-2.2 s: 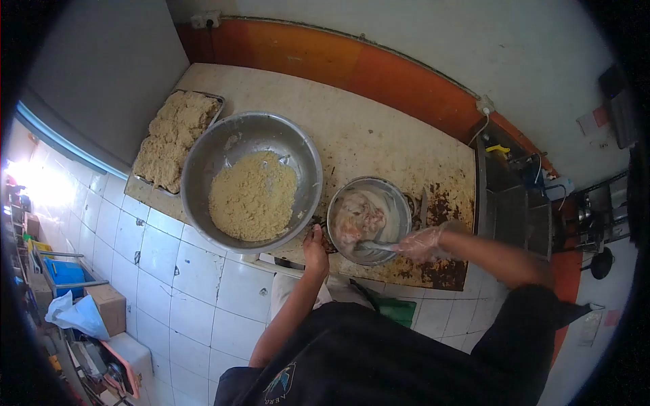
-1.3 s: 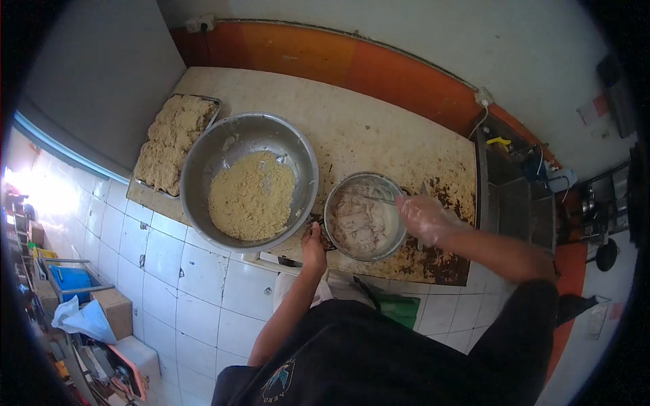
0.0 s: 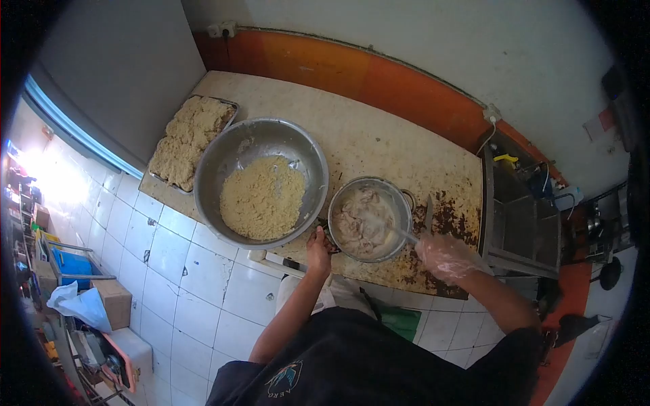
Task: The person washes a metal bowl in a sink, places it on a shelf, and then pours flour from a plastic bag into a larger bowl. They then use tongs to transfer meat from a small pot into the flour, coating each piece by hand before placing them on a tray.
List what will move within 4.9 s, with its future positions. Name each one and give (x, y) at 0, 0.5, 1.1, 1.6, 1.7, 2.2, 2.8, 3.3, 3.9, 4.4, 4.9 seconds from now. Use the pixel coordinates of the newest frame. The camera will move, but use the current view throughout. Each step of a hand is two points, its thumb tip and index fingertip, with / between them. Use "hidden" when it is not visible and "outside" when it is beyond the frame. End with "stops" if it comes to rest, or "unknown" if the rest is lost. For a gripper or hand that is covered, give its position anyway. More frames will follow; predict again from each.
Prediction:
metal tongs: (400, 232) (381, 259) (370, 228) hidden hidden hidden hidden hidden hidden hidden hidden
left hand: (319, 226)/(324, 236) (318, 227)/(327, 233) (287, 269)/(294, 268) (223, 367)/(226, 365) (223, 377)/(225, 375) (224, 398)/(226, 394) outside outside outside outside (119, 405)/(120, 404)
right hand: (420, 257)/(428, 254) (409, 273)/(414, 268) (396, 257)/(403, 242) (221, 295)/(223, 285) (175, 309)/(178, 304) (183, 300)/(183, 300) (122, 367)/(122, 365) (129, 378)/(130, 375) (105, 393)/(104, 393) (105, 391)/(104, 390) (101, 368)/(100, 367)

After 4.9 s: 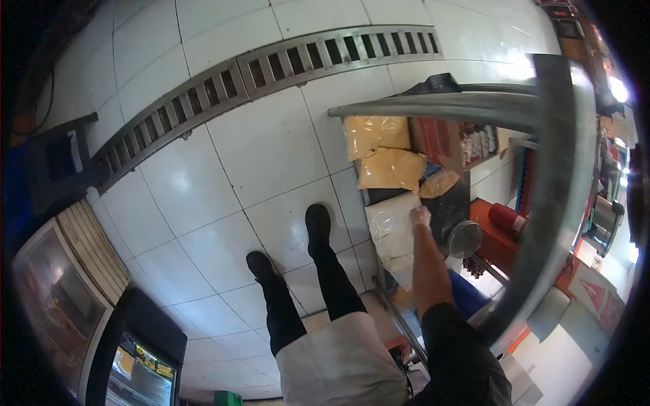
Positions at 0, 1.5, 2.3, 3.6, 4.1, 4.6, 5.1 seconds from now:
blue plastic bag of flour: (432, 170) (451, 185) (319, 374) outside outside outside outside
clear plastic wrapper: hidden (450, 188) (318, 372) outside outside outside outside
left hand: (286, 394)/(287, 392) (301, 380)/(301, 377) outside/(247, 400) outside outside outside outside
right hand: (413, 212)/(414, 211) (439, 185)/(450, 192) (327, 382)/(338, 359) outside outside outside outside

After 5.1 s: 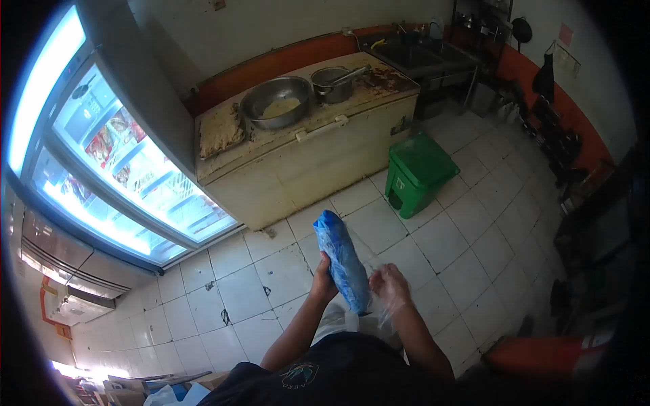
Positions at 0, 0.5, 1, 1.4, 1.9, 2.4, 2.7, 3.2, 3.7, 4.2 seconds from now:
blue plastic bag of flour: (342, 261) (361, 150) (382, 122) (393, 112) (392, 110) (395, 121) (400, 125) (406, 129) (415, 117) (409, 118)
clear plastic wrapper: (360, 266) (374, 144) (394, 112) (395, 114) (402, 108) (407, 122) (410, 129) (410, 134) (414, 122) (417, 121)
left hand: (320, 251)/(343, 248) (349, 138)/(364, 143) (376, 114)/(383, 120) (389, 107)/(388, 115) (380, 102)/(390, 109) (391, 113)/(397, 122) (393, 117)/(399, 123) (403, 115)/(408, 126) (415, 114)/(415, 122) (410, 112)/(409, 118)
right hand: (384, 265)/(382, 270) (389, 142)/(386, 150) (411, 106)/(408, 108) (401, 106)/(404, 110) (411, 105)/(409, 107) (412, 113)/(412, 119) (415, 129)/(417, 133) (419, 131)/(417, 135) (416, 112)/(417, 119) (419, 118)/(425, 123)

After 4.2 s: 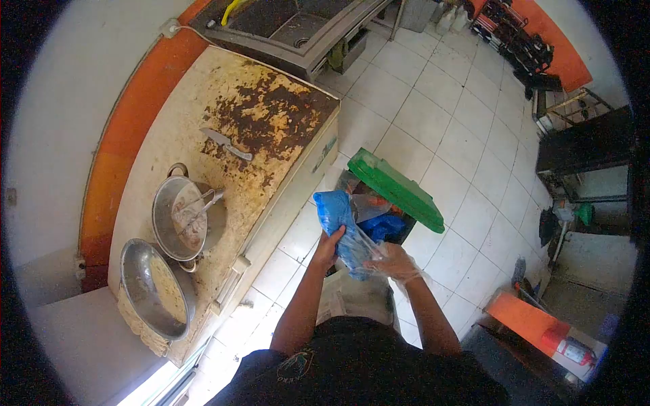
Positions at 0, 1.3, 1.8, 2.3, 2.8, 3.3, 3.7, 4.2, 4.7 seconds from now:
blue plastic bag of flour: (344, 233) (340, 220) (337, 240) (346, 238) (358, 232) (357, 235) (352, 239) (355, 239) (368, 238)
clear plastic wrapper: (363, 251) (362, 246) (353, 261) (362, 250) (363, 247) (364, 254) (377, 238) stops
left hand: (342, 227)/(341, 219) (339, 216)/(326, 204) (332, 231)/(341, 228) (340, 240)/(348, 229) (335, 229)/(358, 225) (351, 227)/(361, 226) (337, 225)/(352, 223) (342, 225)/(355, 224) (373, 218)/(370, 223)
right hand: (367, 260)/(377, 249) (365, 275)/(369, 276) (375, 250)/(375, 242) (384, 224)/(366, 235) (380, 223)/(371, 234) (361, 248)/(364, 243) (391, 241)/(391, 243) (399, 236)/(404, 229) (372, 238)/(377, 232)

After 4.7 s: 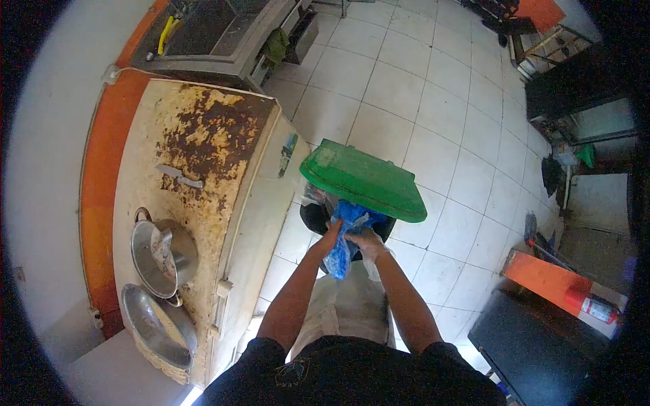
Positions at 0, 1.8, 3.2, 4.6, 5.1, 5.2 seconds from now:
blue plastic bag of flour: (342, 239) (379, 244) (299, 274) (131, 364) (119, 378) (117, 376)
clear plastic wrapper: (351, 241) (337, 211) (324, 219) hidden hidden hidden
left hand: (340, 217)/(344, 221) (352, 228)/(360, 222) (266, 294)/(264, 289) (118, 377)/(118, 373) (102, 377)/(97, 374) (107, 391)/(103, 389)
right hand: (345, 239)/(353, 229) (399, 246)/(387, 244) (322, 278)/(317, 261) (149, 350)/(137, 332) (121, 371)/(107, 362) (113, 378)/(103, 365)

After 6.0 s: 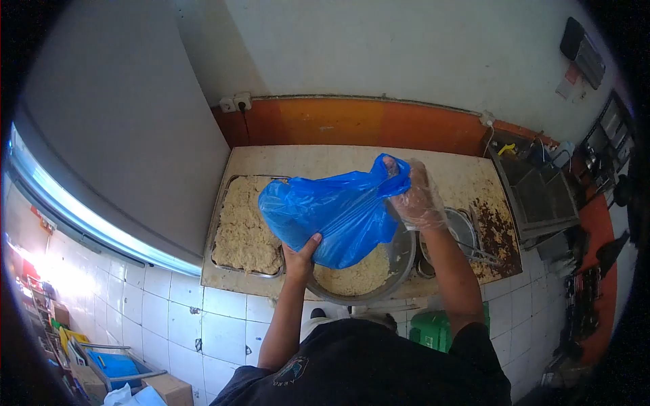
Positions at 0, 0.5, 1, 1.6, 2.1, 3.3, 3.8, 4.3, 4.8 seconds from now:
blue plastic bag of flour: (330, 215) (336, 218) (319, 204) (341, 210) (348, 205) (386, 188) (354, 193) (328, 218) (331, 235)
left hand: (320, 236)/(304, 218) (311, 241)/(296, 217) (265, 213)/(272, 203) (306, 191)/(298, 175) (324, 179)/(303, 166) (403, 142)/(389, 130) (315, 143)/(312, 147) (305, 180)/(298, 176) (294, 232)/(294, 229)
right hand: (383, 165)/(393, 182) (397, 145)/(397, 168) (383, 195)/(380, 183) (379, 218)/(380, 211) (389, 216)/(392, 206) (406, 221)/(408, 211) (394, 227)/(396, 215) (379, 239)/(377, 232) (372, 238)/(375, 222)

